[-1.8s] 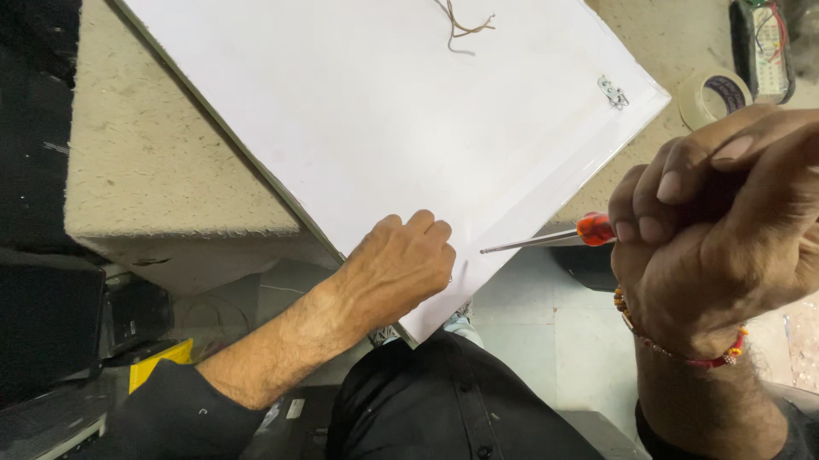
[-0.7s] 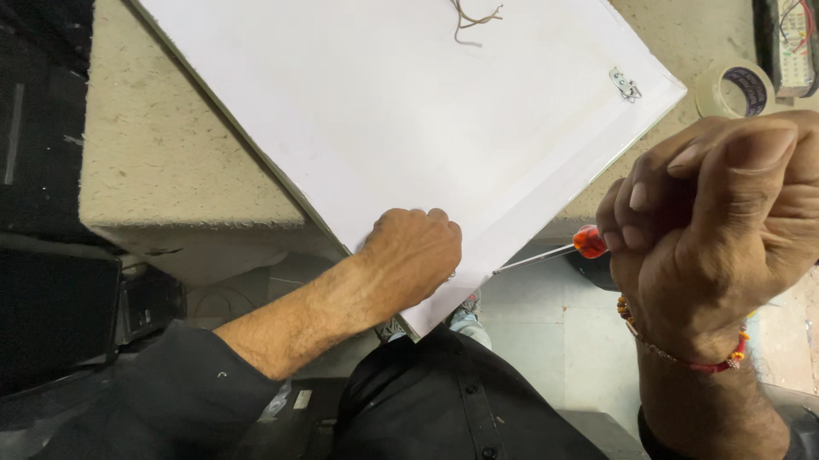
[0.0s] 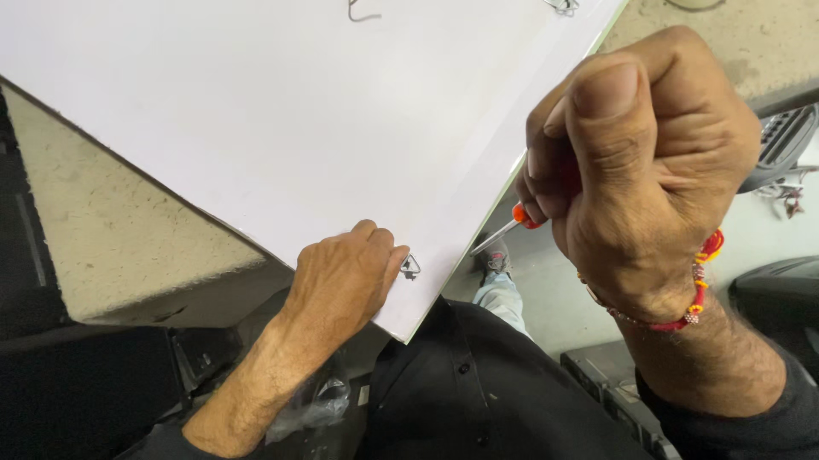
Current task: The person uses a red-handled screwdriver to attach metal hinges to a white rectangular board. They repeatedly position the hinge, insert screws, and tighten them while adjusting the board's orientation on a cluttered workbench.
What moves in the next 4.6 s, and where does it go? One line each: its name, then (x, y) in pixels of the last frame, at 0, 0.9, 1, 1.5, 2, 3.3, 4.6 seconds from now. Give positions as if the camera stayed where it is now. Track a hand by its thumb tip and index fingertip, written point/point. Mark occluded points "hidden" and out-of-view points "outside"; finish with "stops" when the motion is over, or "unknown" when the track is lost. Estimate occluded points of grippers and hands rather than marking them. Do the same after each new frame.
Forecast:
red-handled screwdriver: (527, 215) (514, 210) (485, 209) (426, 214) (393, 249) hidden hidden
left hand: (405, 255)/(375, 269) (343, 224)/(341, 242) (336, 227)/(348, 231) (351, 236)/(369, 237) (346, 238)/(368, 216) (405, 231)/(415, 233) (422, 246)/(412, 236)
right hand: (618, 88)/(579, 131) (661, 77)/(595, 129) (658, 82)/(586, 123) (553, 101)/(519, 132) (488, 213)/(463, 195) (313, 223)/(404, 258) (394, 194)/(440, 245)

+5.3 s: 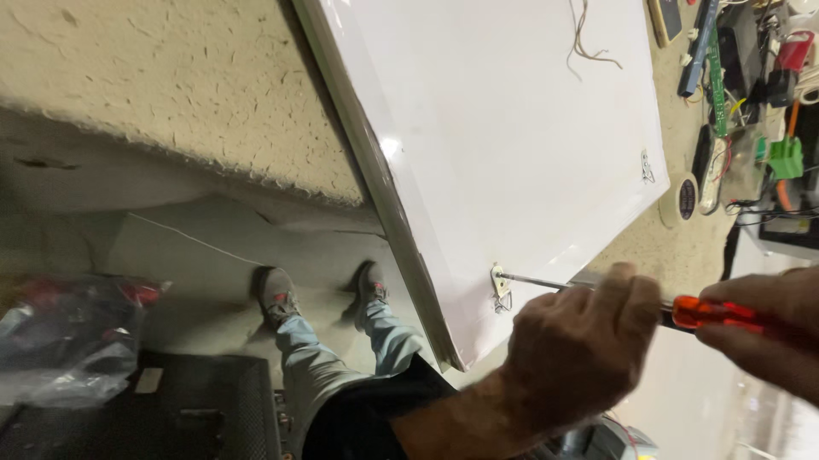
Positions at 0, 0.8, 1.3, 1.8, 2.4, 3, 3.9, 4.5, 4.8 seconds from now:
red-handled screwdriver: (678, 312) (737, 321) (735, 316) (736, 323) (726, 309) (711, 314) (641, 321) (725, 342) (721, 323)
left hand: (661, 300)/(635, 289) (664, 311)/(636, 305) (647, 296)/(625, 302) (647, 294)/(620, 298) (635, 290)/(607, 293) (613, 287)/(593, 286) (569, 296)/(565, 289) (566, 304)/(552, 286) (525, 283)/(549, 272)
right hand: (691, 324)/(693, 324) (760, 359)/(739, 314) (753, 325)/(745, 299) (778, 354)/(762, 321) (756, 337)/(745, 314) (744, 346)/(730, 287) (684, 344)/(713, 315) (734, 366)/(799, 325) outside

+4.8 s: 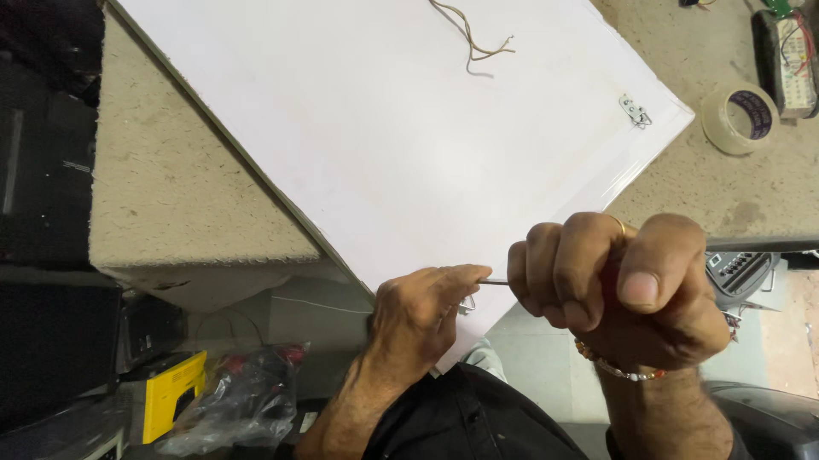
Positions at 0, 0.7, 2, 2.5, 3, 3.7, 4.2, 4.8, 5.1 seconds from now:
red-handled screwdriver: (502, 282) (546, 286) (586, 252) (456, 199) (424, 231) (411, 240) (405, 250) (396, 240) (394, 246)
small metal hinge with ring: (466, 304) (466, 304) (466, 304) (466, 304) (445, 285) (449, 282) stops
left hand: (473, 280)/(484, 264) (479, 281)/(461, 287) (493, 305)/(440, 289) (477, 297)/(441, 301) (468, 288)/(457, 300) (466, 284)/(442, 287) (464, 284)/(449, 290) (465, 281)/(438, 281) (457, 282)/(442, 286)
right hand: (693, 294)/(629, 298) (459, 295)/(470, 269) (500, 277)/(495, 245) (478, 239)/(465, 230) (452, 259)/(455, 252) (440, 255)/(445, 250) (436, 257)/(444, 243) (433, 259)/(433, 250) (435, 255)/(438, 242)

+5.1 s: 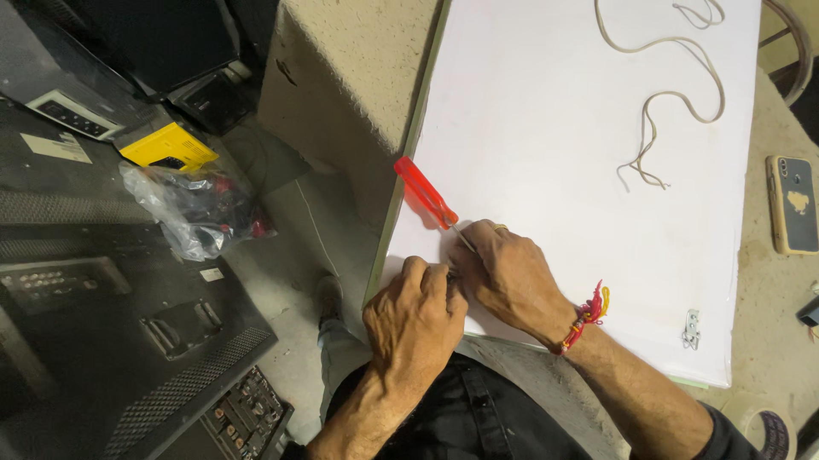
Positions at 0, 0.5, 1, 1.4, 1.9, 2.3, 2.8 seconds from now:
red-handled screwdriver: (444, 215) (440, 213) (427, 221) (425, 219) (428, 222) (440, 208) (508, 264)
small metal hinge with ring: (453, 273) (453, 275) (435, 294) (430, 283) (439, 280) (449, 263) (487, 315)
left hand: (450, 287)/(438, 276) (449, 286)/(436, 277) (434, 295)/(425, 281) (431, 300)/(414, 278) (438, 287)/(426, 271) (442, 272)/(431, 251) (474, 321)/(470, 298)
right hand: (460, 252)/(471, 248) (458, 251)/(478, 243) (443, 266)/(464, 257) (447, 262)/(458, 251) (452, 261)/(467, 254) (454, 255)/(470, 245) (511, 304)/(503, 303)

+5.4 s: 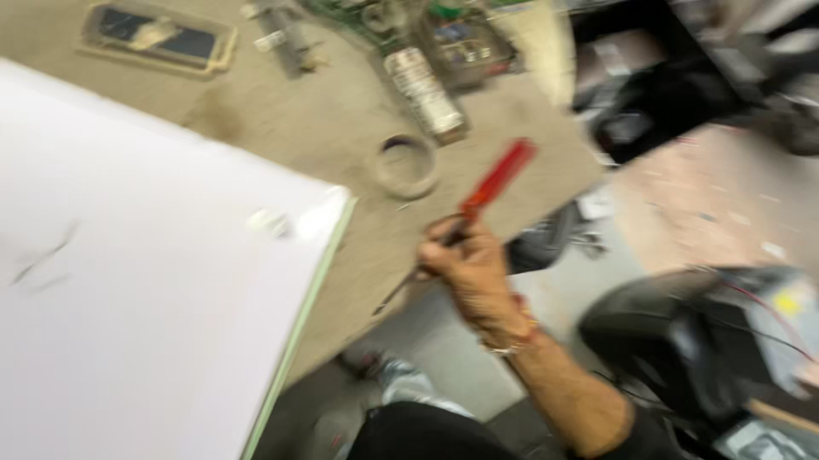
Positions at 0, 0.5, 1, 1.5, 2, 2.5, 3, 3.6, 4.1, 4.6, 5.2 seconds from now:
red-handled screwdriver: (468, 212) outside outside outside outside outside outside outside outside (359, 426) (320, 420)
left hand: (166, 372)/(153, 389) outside outside outside outside outside outside outside outside outside outside
right hand: (428, 248)/(436, 235) outside outside outside outside outside outside outside outside (312, 450)/(304, 441) (289, 457)/(279, 447)

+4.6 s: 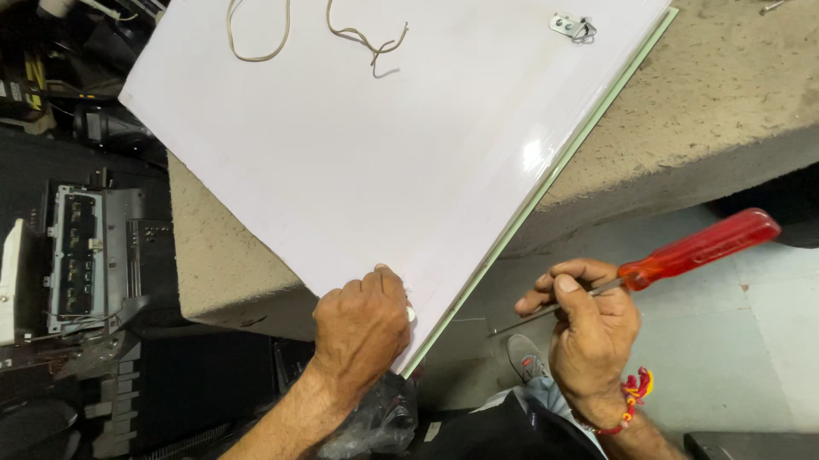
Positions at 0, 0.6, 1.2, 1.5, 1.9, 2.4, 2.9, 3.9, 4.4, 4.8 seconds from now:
red-handled screwdriver: (633, 276) (577, 265) (596, 281) (626, 287) (523, 366) (503, 375) (482, 378) (495, 357) (466, 395) (480, 388)
small metal hinge with ring: (411, 312) (401, 311) (386, 361) (379, 305) (383, 290) (404, 299) (391, 306) (359, 301) (405, 302) hidden
left hand: (392, 288)/(378, 297) (395, 291)/(381, 301) (404, 330)/(394, 340) (406, 296)/(373, 303) (399, 293)/(370, 318) (396, 300)/(374, 316) (399, 302)/(374, 308) (389, 297)/(361, 286) (386, 294)/(377, 295) (380, 298)/(370, 315)
right hand: (568, 283)/(561, 272) (538, 286)/(528, 276) (579, 292)/(553, 294) (563, 299)/(558, 288) (462, 317)/(475, 314) (443, 335)/(455, 330) (435, 342)/(435, 327) (428, 330)/(441, 319) (427, 355)/(427, 345) (434, 355)/(438, 341)

